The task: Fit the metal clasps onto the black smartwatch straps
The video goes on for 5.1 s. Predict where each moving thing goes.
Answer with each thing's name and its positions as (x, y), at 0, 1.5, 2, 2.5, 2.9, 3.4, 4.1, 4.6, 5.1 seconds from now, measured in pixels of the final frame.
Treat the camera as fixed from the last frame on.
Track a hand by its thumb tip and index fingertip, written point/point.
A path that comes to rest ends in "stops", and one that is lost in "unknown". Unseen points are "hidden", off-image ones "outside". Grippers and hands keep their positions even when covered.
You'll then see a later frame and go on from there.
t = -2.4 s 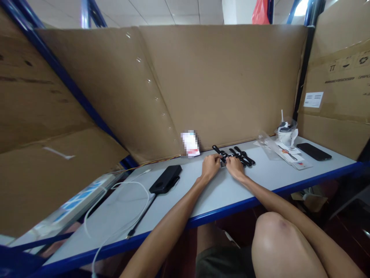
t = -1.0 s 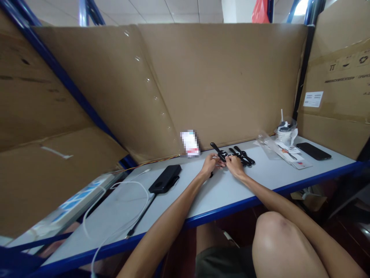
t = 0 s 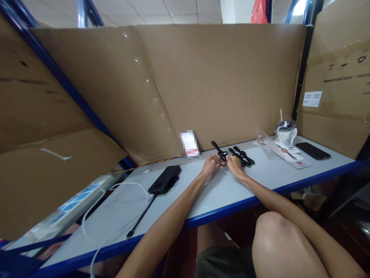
left hand: (222, 157)/(220, 158) (220, 157)/(219, 156) (219, 154)/(219, 155) (220, 153)/(219, 155) (221, 154)/(221, 156) (223, 155)/(220, 161) (220, 152)/(219, 156) stops

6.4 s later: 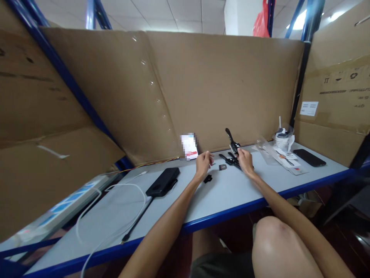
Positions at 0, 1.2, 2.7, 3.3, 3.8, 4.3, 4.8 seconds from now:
black smartwatch strap: (234, 147) (241, 159) (239, 162) stops
black smartwatch strap: (245, 159) (245, 159) (246, 132) (224, 147) (221, 153) (220, 155) (215, 158)
small metal clasp: (223, 167) (223, 167) (223, 166) (213, 161) (215, 158) (216, 160) (215, 164)
left hand: (211, 150)/(214, 156) (216, 158)/(216, 163) (221, 169)/(220, 166) (216, 158)/(212, 161) (215, 155)/(213, 158) (216, 153)/(216, 158) (218, 154)/(216, 160)
right hand: (239, 148)/(235, 156) (235, 162)/(237, 159) (245, 141)/(246, 143) (223, 152)/(224, 155) (221, 155)/(223, 162) (218, 156)/(221, 165) unknown

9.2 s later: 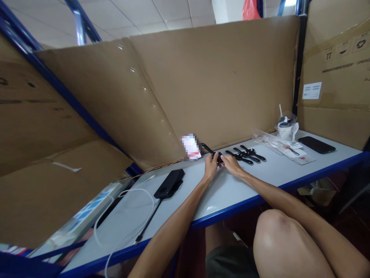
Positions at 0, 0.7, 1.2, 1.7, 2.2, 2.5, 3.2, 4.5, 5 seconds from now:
black smartwatch strap: (216, 156) (225, 149) (224, 151) (224, 152) (224, 152) (224, 152) (224, 152) (222, 155) (221, 157)
left hand: (220, 152)/(218, 158) (207, 149)/(209, 152) (215, 162)/(216, 158) (217, 162)/(218, 158) (214, 162)/(214, 161) (211, 164)/(213, 161) (213, 163)/(216, 162) (220, 157)/(222, 155) (220, 157)/(220, 155)
right hand: (221, 155)/(221, 166) (230, 151)/(227, 160) (230, 152)/(227, 161) (229, 152)/(227, 160) (229, 152)/(227, 160) (229, 152)/(227, 160) (229, 152)/(227, 159) (226, 155)/(227, 160) (224, 157)/(226, 161)

